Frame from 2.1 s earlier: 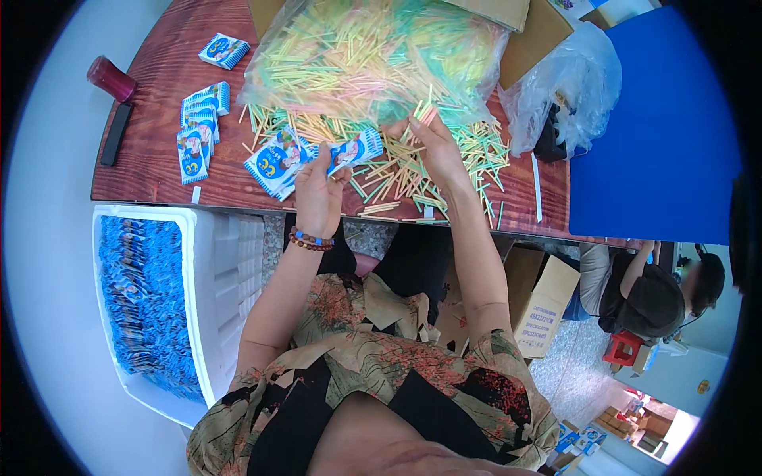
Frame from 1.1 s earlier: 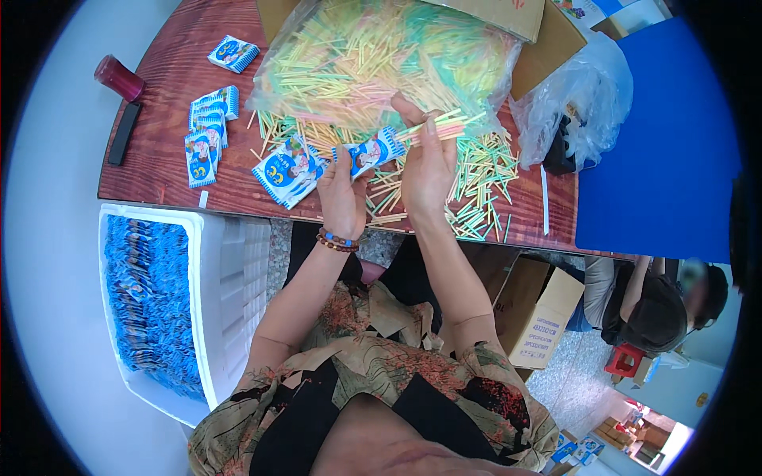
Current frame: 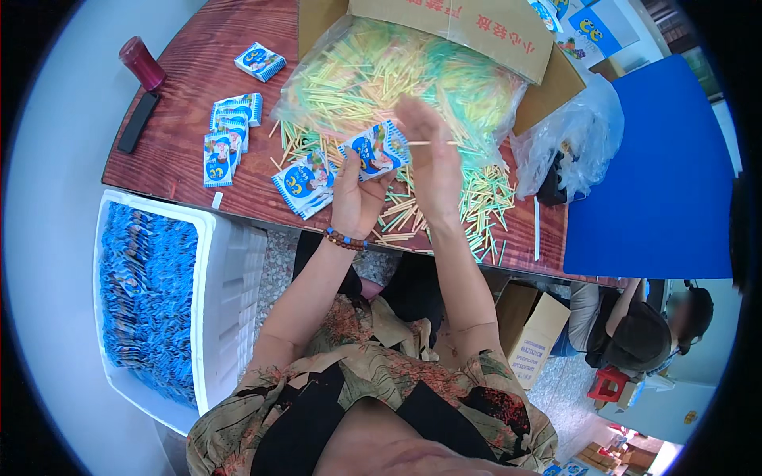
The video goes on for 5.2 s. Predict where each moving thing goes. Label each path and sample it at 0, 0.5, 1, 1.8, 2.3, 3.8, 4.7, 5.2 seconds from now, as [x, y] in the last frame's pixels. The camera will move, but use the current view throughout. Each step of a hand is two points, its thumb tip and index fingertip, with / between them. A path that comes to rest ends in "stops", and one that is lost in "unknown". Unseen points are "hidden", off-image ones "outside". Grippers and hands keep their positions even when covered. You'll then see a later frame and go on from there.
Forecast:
blue and white candy packet: [375, 150] [334, 136] [219, 158] stops
blue and white candy packet: [302, 180] [302, 180] [302, 180] [302, 180] [302, 180] [356, 197] [364, 201] [366, 203]
left hand: [348, 151]/[367, 142] [294, 156]/[300, 139] [175, 186]/[160, 181] [251, 166]/[219, 150] [284, 165]/[278, 160] [365, 183]/[374, 181] [378, 188]/[387, 192] [374, 189]/[382, 195]
right hand: [444, 130]/[420, 102] [322, 144]/[318, 143] [193, 164]/[200, 167] [329, 177]/[338, 184] [384, 182]/[386, 179] [405, 214]/[409, 189] [471, 179]/[475, 173] [457, 165]/[460, 160]

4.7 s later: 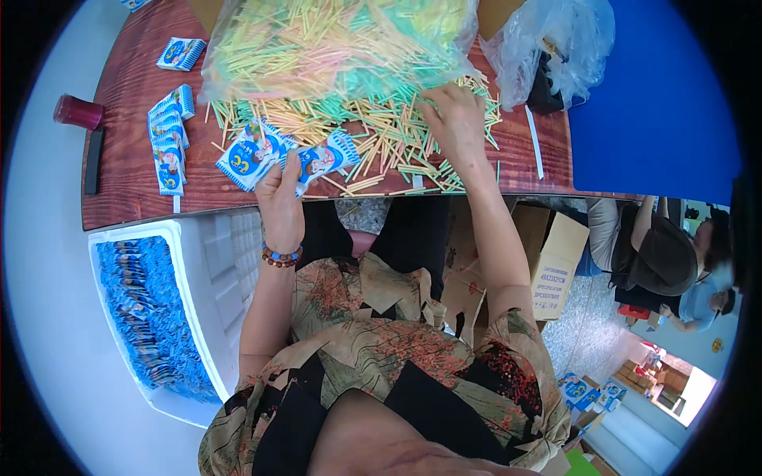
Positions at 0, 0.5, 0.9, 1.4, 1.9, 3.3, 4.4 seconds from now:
blue and white candy packet: [321, 158] [325, 160] [323, 158] [327, 132] [330, 130] [346, 121] [233, 122]
bunch of green candy sticks: hidden hidden hidden [407, 79] [387, 82] [315, 107] hidden
left hand: [289, 157]/[302, 157] [285, 159]/[299, 162] [283, 163]/[292, 156] [288, 138]/[305, 151] [286, 135]/[307, 137] [281, 137]/[296, 133] [150, 199]/[156, 178]
right hand: [425, 105]/[428, 95] [404, 91]/[407, 83] [420, 102]/[411, 88] [402, 71]/[384, 78] [371, 80]/[353, 73] [332, 87]/[297, 78] [149, 179]/[150, 176]

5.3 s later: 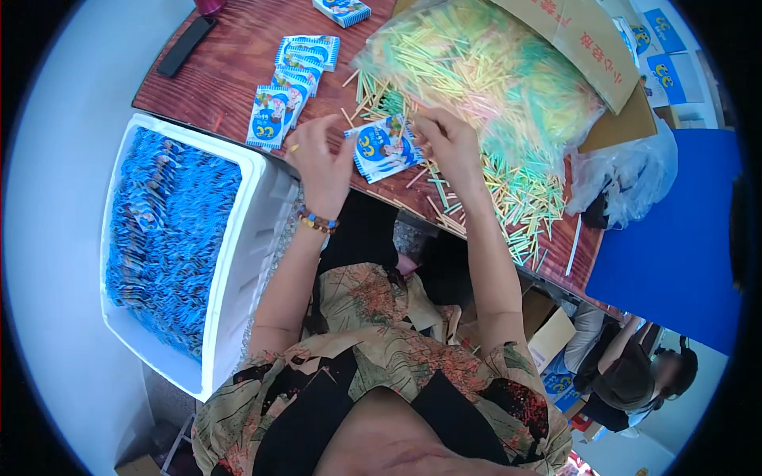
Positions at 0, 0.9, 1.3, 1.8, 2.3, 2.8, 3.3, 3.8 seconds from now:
blue and white candy packet: [383, 145] [417, 149] [442, 170] [459, 185] [458, 186] [459, 189] [466, 187] [460, 182]
left hand: [351, 138]/[333, 121] [423, 148]/[424, 149] [465, 167]/[464, 160] [485, 180]/[485, 173] [484, 177]/[486, 174] [479, 183]/[483, 186] [482, 181]/[486, 182] [488, 177]/[492, 183]
right hand: [416, 124]/[410, 119] [489, 156]/[479, 153] [497, 184]/[499, 190] [512, 193]/[509, 191] [509, 191]/[506, 189] [510, 191]/[504, 191] [527, 189]/[518, 188] [530, 216]/[545, 199]

